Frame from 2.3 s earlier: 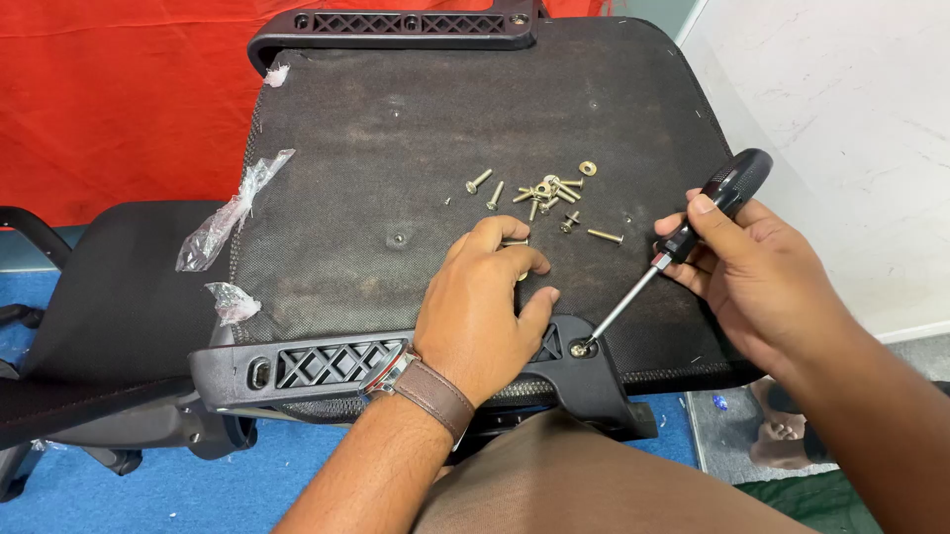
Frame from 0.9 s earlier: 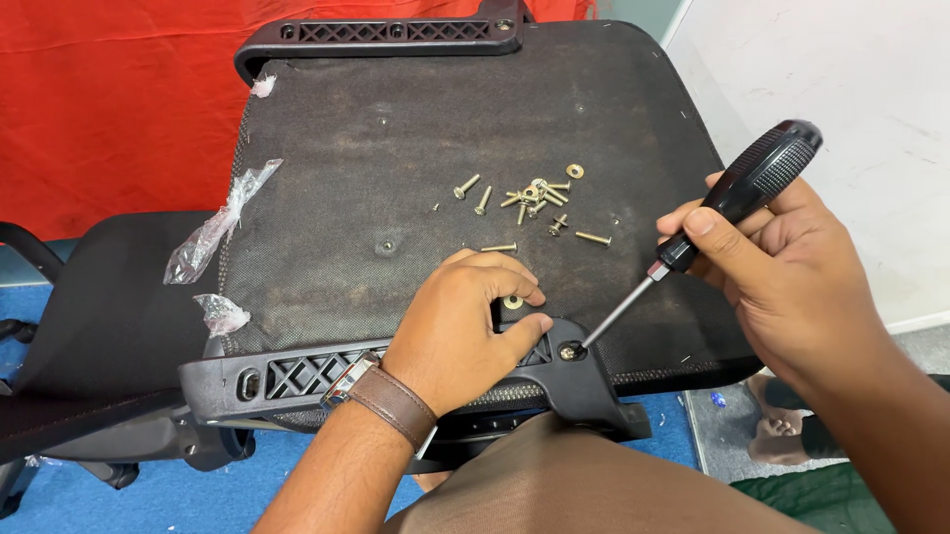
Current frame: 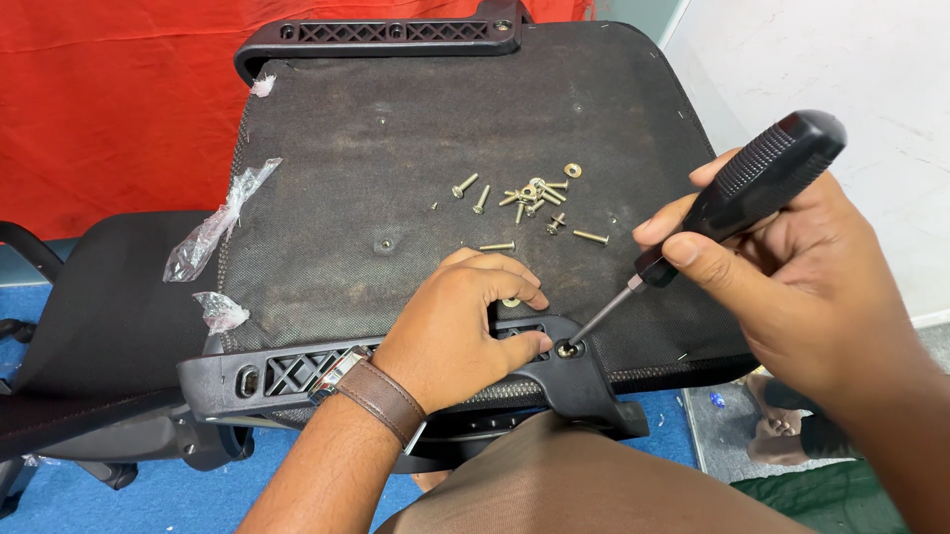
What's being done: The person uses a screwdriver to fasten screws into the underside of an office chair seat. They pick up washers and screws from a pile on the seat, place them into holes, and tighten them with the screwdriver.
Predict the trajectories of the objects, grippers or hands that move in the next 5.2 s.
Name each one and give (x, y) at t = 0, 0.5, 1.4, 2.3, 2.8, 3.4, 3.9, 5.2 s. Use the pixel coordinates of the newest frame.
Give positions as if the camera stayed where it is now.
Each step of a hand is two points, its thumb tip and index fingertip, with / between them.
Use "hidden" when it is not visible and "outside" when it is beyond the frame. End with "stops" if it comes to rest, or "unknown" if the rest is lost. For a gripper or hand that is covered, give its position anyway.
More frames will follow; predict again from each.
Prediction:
black-handled screwdriver: (701, 225) (685, 226) (669, 228) (655, 230) (645, 245) (613, 250) (614, 247) (614, 257)
left hand: (544, 350)/(539, 313) (569, 353)/(565, 322) (593, 339)/(594, 324) (582, 346)/(579, 320) (557, 344)/(578, 317) (588, 341)/(593, 333) (588, 336)/(589, 328) (582, 350)/(581, 334)
right hand: (684, 250)/(703, 179) (661, 279)/(658, 198) (617, 242)/(613, 232) (612, 275)/(619, 217) (608, 297)/(619, 224) (588, 312)/(577, 260) (600, 298)/(585, 195) (589, 320)/(577, 244)

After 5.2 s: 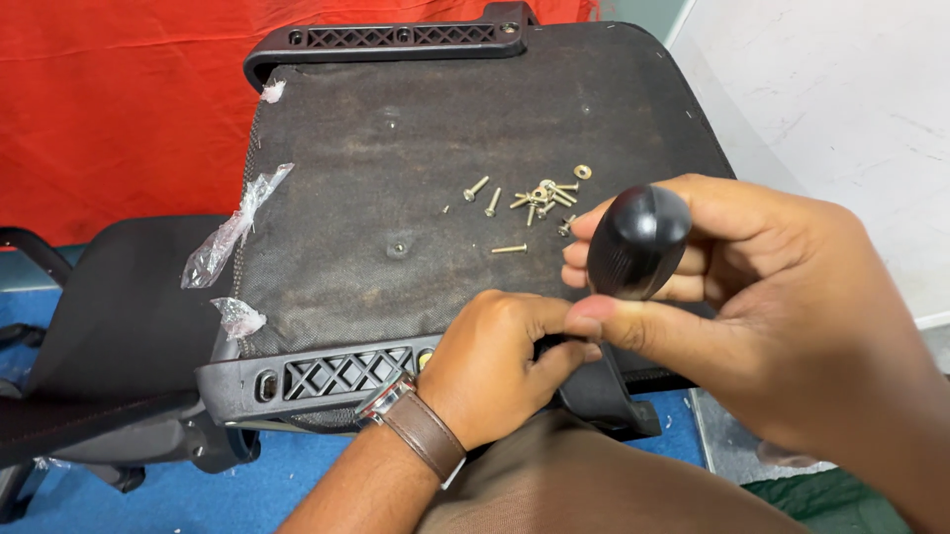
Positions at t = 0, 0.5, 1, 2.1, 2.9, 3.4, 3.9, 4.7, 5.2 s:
black-handled screwdriver: (629, 260) (638, 245) (632, 252) (629, 242) (680, 229) (668, 247) (659, 261) (665, 254) (621, 253)
left hand: (593, 352)/(592, 336) (601, 343)/(598, 326) (601, 342)/(595, 326) (601, 344)/(599, 331) (561, 350)/(583, 322) (569, 347)/(586, 314) (590, 353)/(595, 334) (611, 349)/(590, 347) (598, 353)/(595, 344)
right hand: (604, 323)/(591, 246) (631, 301)/(581, 227) (629, 309)/(613, 238) (642, 289)/(596, 239) (708, 250)/(662, 179) (687, 280)/(644, 207) (670, 310)/(621, 231) (576, 237)/(603, 290) (562, 298)/(575, 264)

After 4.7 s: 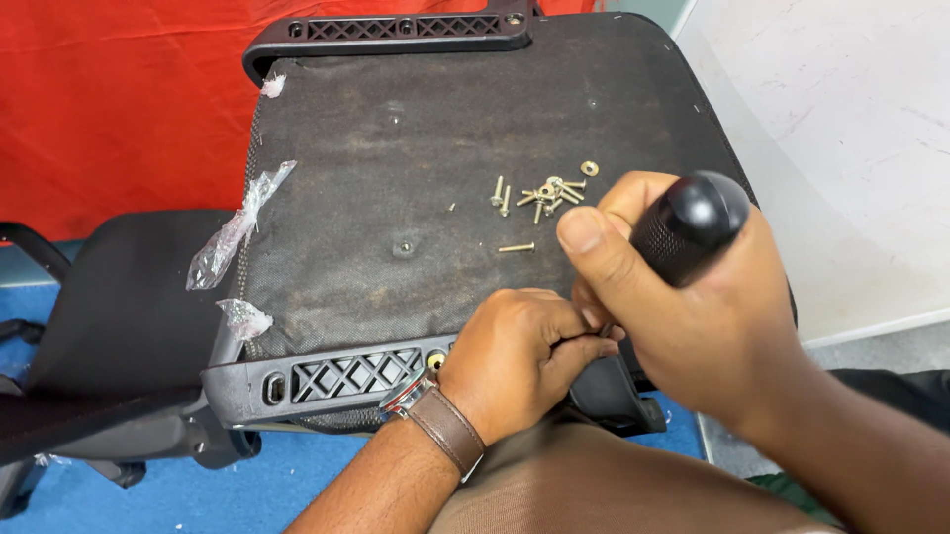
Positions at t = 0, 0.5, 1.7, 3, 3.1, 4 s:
black-handled screwdriver: (672, 249) (628, 249) (647, 234) (626, 226) (632, 221) (657, 230)
left hand: (617, 345)/(596, 344) (604, 350)/(600, 341) (607, 343)/(610, 335) (601, 343)/(611, 338) (597, 340)/(607, 335) (615, 343)/(613, 330)
right hand: (581, 233)/(610, 286) (568, 296)/(581, 261) (599, 301)/(610, 223) (609, 284)/(601, 194) (652, 286)/(593, 168) (675, 280)/(600, 189)

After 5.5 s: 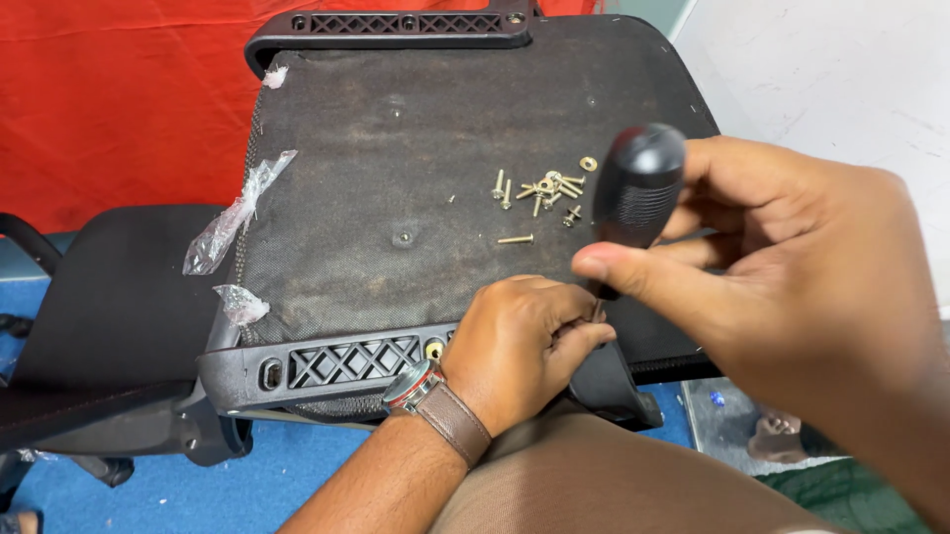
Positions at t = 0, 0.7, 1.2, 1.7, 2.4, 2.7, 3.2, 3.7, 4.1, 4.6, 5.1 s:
black-handled screwdriver: (629, 211) (652, 226) (658, 240) (681, 214) (666, 212) (685, 209) (653, 208) (678, 191) (675, 216) (650, 191) (684, 203)
left hand: (609, 332)/(588, 325) (600, 324)/(607, 317) (606, 331)/(598, 322) (619, 325)/(625, 308) (606, 331)/(610, 320) (609, 329)/(612, 318) (605, 329)/(611, 318) (604, 323)/(615, 309) (611, 332)/(617, 321) (609, 326)/(616, 316) (613, 327)/(624, 318)
right hand: (608, 270)/(621, 219) (642, 294)/(605, 203) (661, 297)/(598, 194) (694, 243)/(635, 158) (623, 255)/(661, 166) (680, 263)/(629, 176) (664, 256)/(603, 165) (640, 222)/(689, 141) (670, 271)/(620, 171) (616, 233)/(631, 141) (678, 255)/(624, 166)

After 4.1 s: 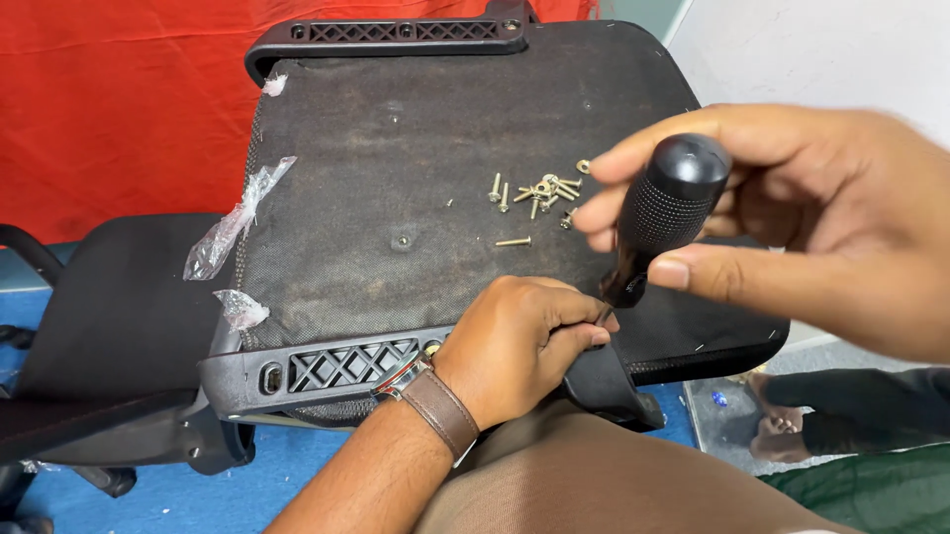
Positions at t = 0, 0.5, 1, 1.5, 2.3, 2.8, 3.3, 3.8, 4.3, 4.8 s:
black-handled screwdriver: (661, 220) (637, 195) (670, 207) (664, 195) (629, 208) (623, 218) (652, 205) (663, 210) (649, 212) (739, 182)
left hand: (603, 334)/(609, 324) (601, 329)/(609, 319) (605, 329)/(616, 321) (604, 334)/(610, 326) (603, 324)/(594, 311) (601, 330)/(603, 321) (608, 322)/(615, 319) (605, 330)/(608, 322) (608, 330)/(603, 319) (562, 325)/(565, 289)
right hand: (657, 274)/(607, 176) (604, 237)/(617, 146) (665, 258)/(611, 171) (638, 240)/(644, 178) (614, 269)/(612, 182) (646, 258)/(588, 186) (640, 256)/(638, 162) (657, 267)/(610, 200) (631, 269)/(616, 196) (739, 196)/(732, 133)

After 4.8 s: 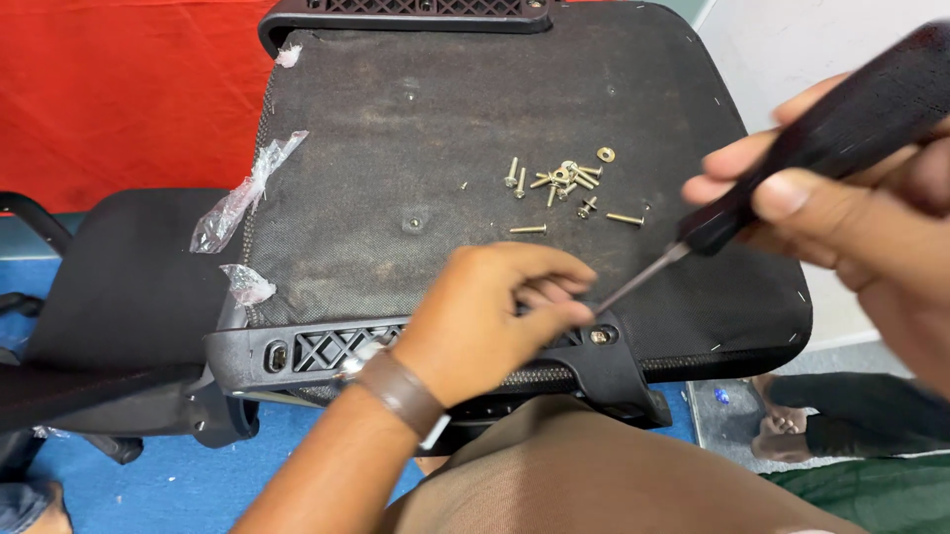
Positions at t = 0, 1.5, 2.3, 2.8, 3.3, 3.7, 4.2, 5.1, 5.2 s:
black-handled screwdriver: (779, 175) (722, 188) (704, 195) (700, 195) (651, 218) (606, 230) (607, 228) (576, 242) (565, 236)
brass-colored screw: (528, 228) (441, 313) (442, 326) (446, 342) (439, 338) (428, 342) (434, 345) (394, 355) hidden
left hand: (581, 316)/(586, 280) (445, 333)/(449, 321) (455, 334)/(458, 314) (457, 349)/(466, 340) (456, 350)/(453, 343) (455, 349)/(458, 328) (455, 351)/(457, 340) (498, 334)/(499, 306) (496, 328)/(501, 303)
right hand: (779, 189)/(774, 123) (743, 183)/(748, 129) (716, 198)/(723, 145) (714, 198)/(723, 139) (652, 240)/(657, 163) (594, 261)/(600, 182) (599, 263)/(603, 183) (497, 285)/(556, 212) (496, 300)/(530, 206)

